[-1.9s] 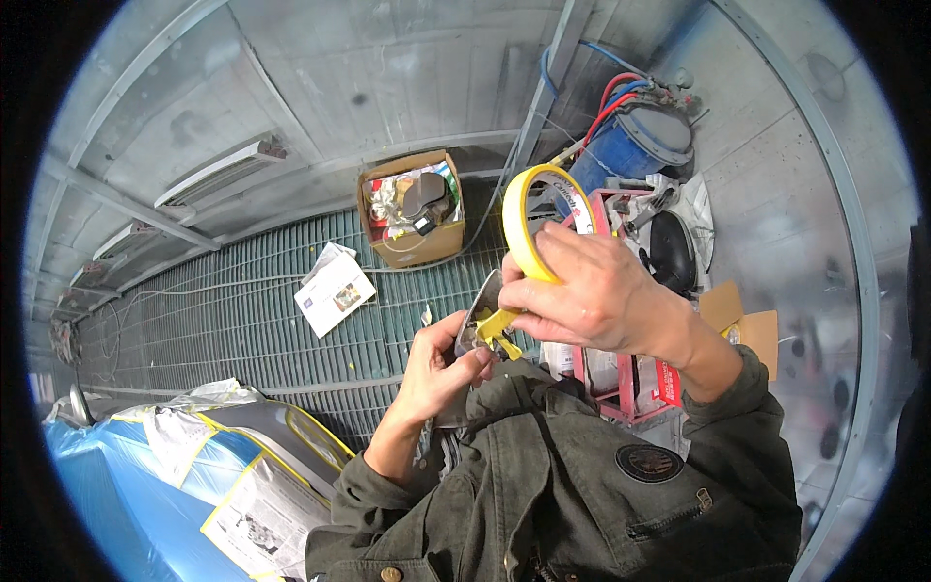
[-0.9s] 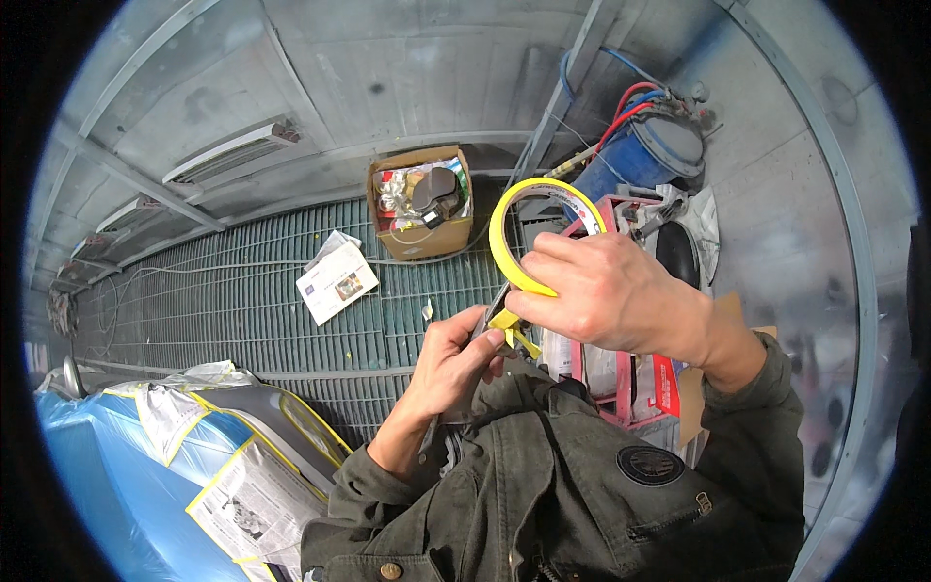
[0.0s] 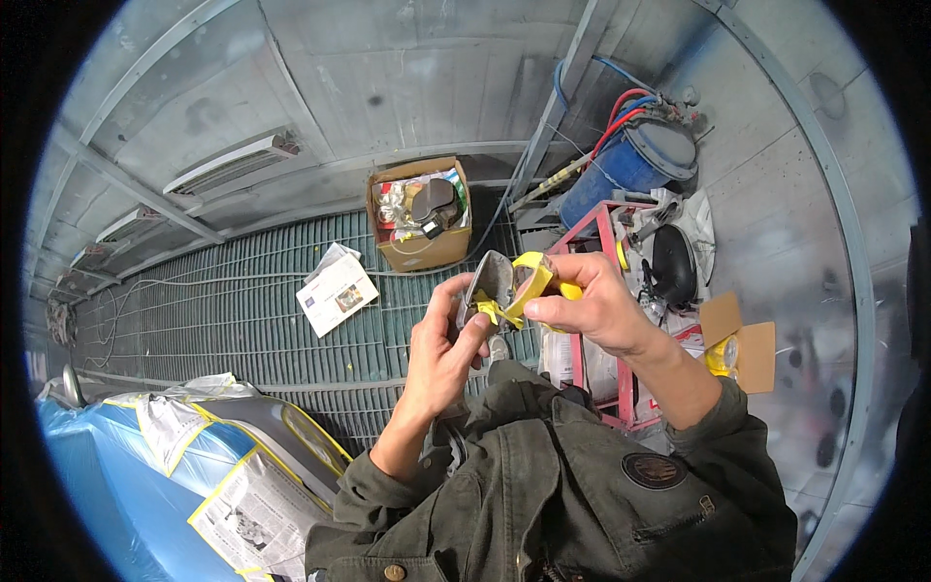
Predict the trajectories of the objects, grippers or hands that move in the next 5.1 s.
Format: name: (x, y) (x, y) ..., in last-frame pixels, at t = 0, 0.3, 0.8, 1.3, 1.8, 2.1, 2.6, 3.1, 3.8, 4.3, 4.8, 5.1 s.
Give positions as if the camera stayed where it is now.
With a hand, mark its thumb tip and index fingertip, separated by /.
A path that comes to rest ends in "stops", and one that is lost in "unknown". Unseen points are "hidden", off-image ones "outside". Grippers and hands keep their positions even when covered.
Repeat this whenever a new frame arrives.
gray car door handle: (479, 303) (480, 304) (480, 305) (479, 311) (487, 323) (487, 323) (484, 320) (455, 274) (462, 211) (428, 247) (424, 270) (418, 269)
yellow masking tape roll: (550, 276) (550, 282) (552, 276) (562, 268) (557, 276) (556, 273) (590, 246) (573, 261) (536, 237) (512, 221) (473, 208) (465, 203)
curved cardboard strip with yellow tape: (528, 288) (530, 290) (517, 291) (506, 299) (511, 308) (509, 311) (502, 308) hidden hidden hidden hidden hidden
left hand: (482, 314)/(481, 288) (483, 320)/(483, 291) (487, 322)/(485, 292) (492, 319)/(491, 304) (498, 331)/(500, 311) (497, 334)/(500, 313) (494, 329)/(492, 307) (439, 305)/(429, 226) (421, 282)/(503, 142) (412, 303)/(420, 205) (410, 297)/(397, 237) (405, 296)/(390, 242)
right hand: (529, 307)/(523, 301) (531, 310)/(527, 295) (516, 302)/(515, 298) (514, 310)/(520, 297) (519, 303)/(517, 293) (516, 305)/(515, 294) (527, 290)/(523, 258) (535, 272)/(536, 244) (521, 289)/(484, 273) (472, 267)/(464, 251) (441, 321)/(409, 246) (440, 320)/(404, 244)

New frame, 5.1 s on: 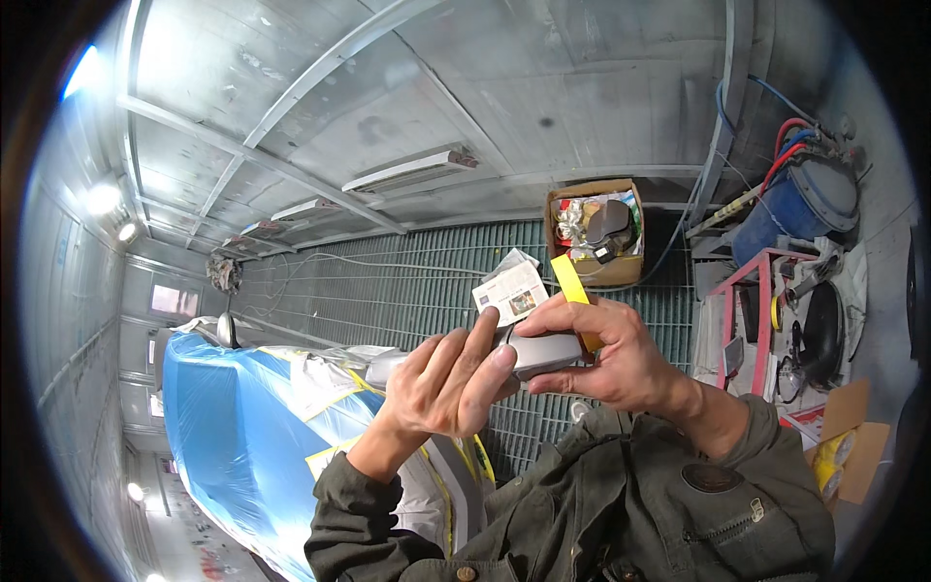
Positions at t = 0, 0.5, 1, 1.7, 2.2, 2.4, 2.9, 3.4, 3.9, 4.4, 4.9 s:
gray car door handle: (527, 354) (527, 339) (542, 367) (534, 383) (532, 372) (524, 373) (545, 354) (656, 333) (683, 357) (676, 348) (652, 357)
yellow masking tape roll: (576, 301) (632, 287) (619, 328) (604, 342) (616, 351) (613, 356) (630, 381) (693, 387) (765, 460) (757, 455) (772, 438)
curved cardboard strip with yellow tape: hidden (536, 325) (552, 355) (555, 376) (587, 366) (583, 366) (595, 388) (667, 371) (759, 433) (768, 419) (775, 406)
left hand: (518, 367)/(503, 336) (533, 359)/(502, 293) (553, 379)/(525, 326) (535, 399)/(539, 355) (532, 388)/(535, 355) (526, 395)/(529, 361) (576, 379)/(563, 351) (671, 360)/(665, 343) (688, 385)/(679, 377) (683, 377)/(670, 373) (663, 385)/(650, 383)
right hand: (533, 397)/(519, 331) (582, 335)/(576, 322) (564, 374)/(568, 359) (563, 385)/(565, 379) (590, 372)/(588, 369) (589, 370)/(592, 370) (598, 406)/(599, 398) (668, 391)/(662, 384) (753, 437)/(754, 441) (751, 427)/(757, 425) (767, 418)/(770, 418)

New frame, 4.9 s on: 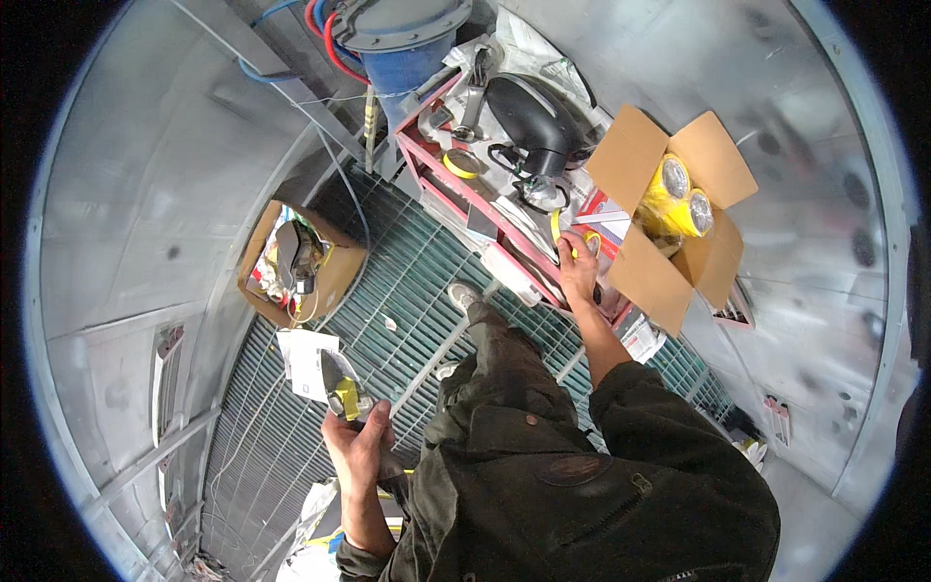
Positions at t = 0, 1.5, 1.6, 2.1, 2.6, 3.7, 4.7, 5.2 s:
gray car door handle: (346, 396) (287, 508) (290, 504) (301, 465) (292, 467) (295, 466) (323, 477) (328, 474)
yellow masking tape roll: (585, 249) (330, 444) (328, 427) (330, 398) (337, 388) (384, 437) (264, 432) (292, 428)
curved cardboard strip with yellow tape: (556, 226) (310, 479) (309, 470) hidden hidden (347, 441) (301, 489) (308, 479)
left hand: (382, 402)/(373, 410) (301, 483)/(306, 501) (307, 476)/(308, 494) (317, 445)/(310, 445) (326, 444)/(321, 440) (331, 455)/(328, 443) (342, 494)/(331, 466) (340, 480)/(339, 471)
right hand: (558, 243)/(563, 237) (332, 476)/(338, 470) (323, 454)/(330, 451) (344, 450)/(349, 440) (336, 451)/(335, 441) (344, 423)/(356, 437) (298, 478)/(283, 477) (308, 468)/(298, 470)

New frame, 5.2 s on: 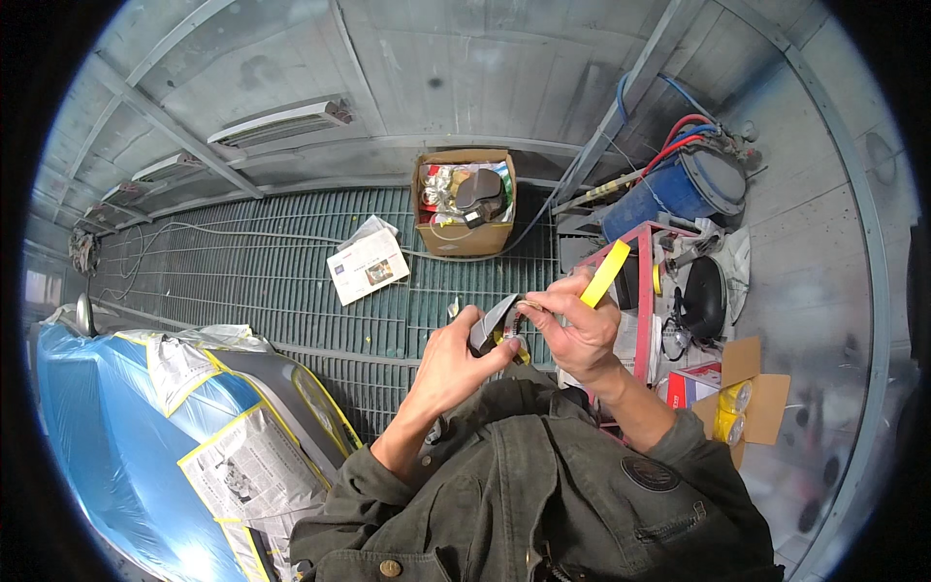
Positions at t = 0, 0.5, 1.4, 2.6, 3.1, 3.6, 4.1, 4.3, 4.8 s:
gray car door handle: (487, 330) (483, 330) (462, 363) (449, 325) (448, 325) (453, 339) (445, 339) (443, 340) (425, 347)
yellow masking tape roll: (604, 276) (592, 276) (495, 353) (524, 252) (524, 248) (536, 272) (528, 281) (519, 284) (479, 339)
curved cardboard strip with yellow tape: (515, 313) (516, 308) hidden (470, 300) (463, 317) (470, 324) (461, 328) (457, 330) (449, 334)
left hand: (514, 343)/(483, 339) (509, 336)/(480, 341) (481, 357)/(449, 324) (469, 326)/(454, 332) (452, 324)/(461, 338) (472, 344)/(461, 350) (460, 345)/(448, 346) (458, 344)/(442, 345) (442, 347)/(427, 338)
right hand: (524, 308)/(534, 299) (512, 311)/(523, 293) (490, 374)/(453, 364) (479, 300)/(481, 288) (476, 303)/(479, 292) (478, 327)/(475, 315) (469, 328)/(476, 322) (464, 327)/(477, 322) (452, 356)/(455, 366)

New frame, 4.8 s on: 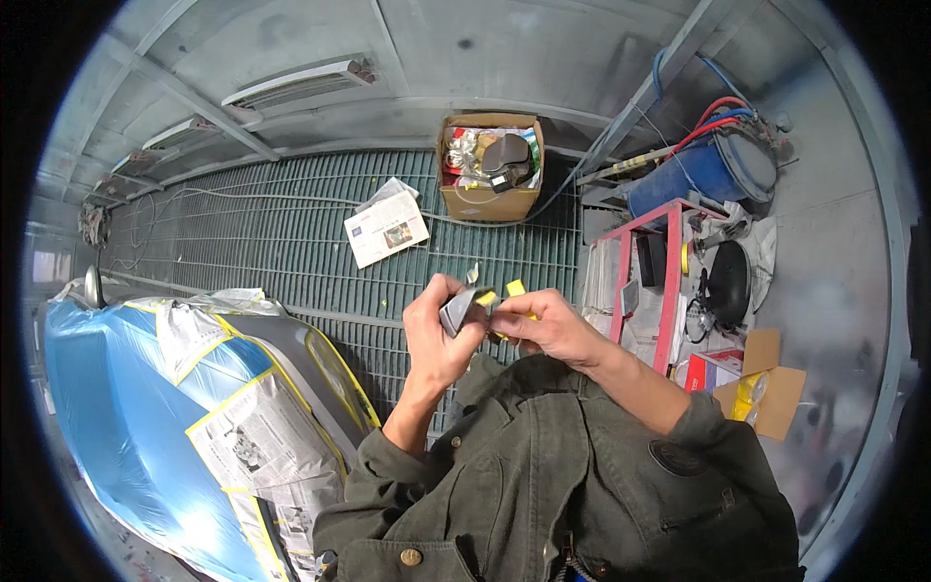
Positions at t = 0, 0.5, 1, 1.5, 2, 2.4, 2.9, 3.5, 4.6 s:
gray car door handle: (458, 313) (456, 331) (466, 308) (477, 310) (459, 301) (436, 303) (423, 317) (456, 308) (445, 315)
yellow masking tape roll: (518, 306) (497, 324) (515, 322) (517, 314) (519, 334) (492, 337) (528, 308) (509, 307) (501, 322)
curved cardboard strip with yellow tape: (486, 300) (477, 331) (496, 295) (490, 299) (471, 279) (433, 282) (398, 281) (454, 279) (441, 291)
left hand: (477, 313)/(461, 303) (475, 334)/(460, 318) (456, 314)/(435, 292) (472, 324)/(455, 310) (473, 301)/(473, 297) (443, 306)/(455, 298) (418, 300)/(442, 302) (458, 303)/(477, 295) (447, 311)/(473, 309)
right hand: (489, 323)/(490, 334) (480, 339)/(473, 354) (494, 316)/(480, 318) (493, 315)/(490, 329) (481, 309)/(485, 326) (508, 358)/(480, 292) (546, 361)/(537, 245) (507, 320)/(501, 277) (518, 346)/(517, 311)

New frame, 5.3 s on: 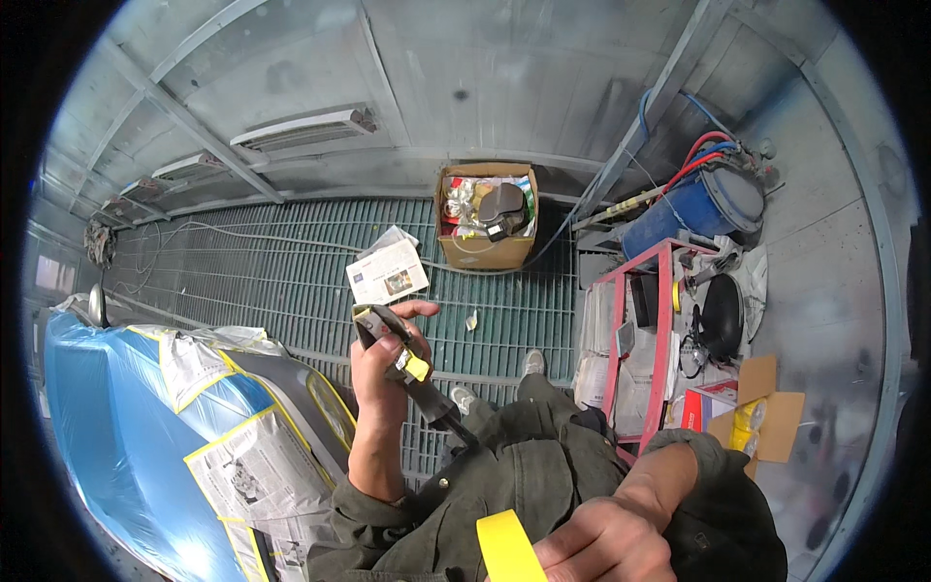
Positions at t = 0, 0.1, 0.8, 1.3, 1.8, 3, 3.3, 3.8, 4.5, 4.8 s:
gray car door handle: (396, 352) (396, 355) (399, 349) (392, 339) (392, 332) (410, 343) (423, 354) (432, 365) (443, 377) (442, 375)
yellow masking tape roll: (511, 553) (503, 554) (465, 559) (478, 484) (455, 470) (517, 303) (481, 305) (480, 331) (492, 338) (503, 327)
curved cardboard strip with yellow tape: (367, 317) (369, 321) (374, 324) (370, 317) (370, 312) (402, 325) (428, 338) (436, 353) (452, 364) (443, 365)
left hand: (386, 339)/(416, 338) (392, 340)/(416, 335) (396, 339)/(420, 336) (391, 333)/(414, 333) (392, 324)/(413, 323) (419, 339)/(424, 330) (435, 351)/(436, 334) (443, 364)/(448, 348) (457, 387)/(458, 362) (453, 388)/(458, 361)
right hand: outside outside outside (519, 553)/(478, 538) (482, 565)/(436, 549) (469, 392)/(476, 375) (452, 368)/(458, 352) (457, 376)/(464, 365) (471, 374)/(478, 366) (477, 357)/(487, 361)

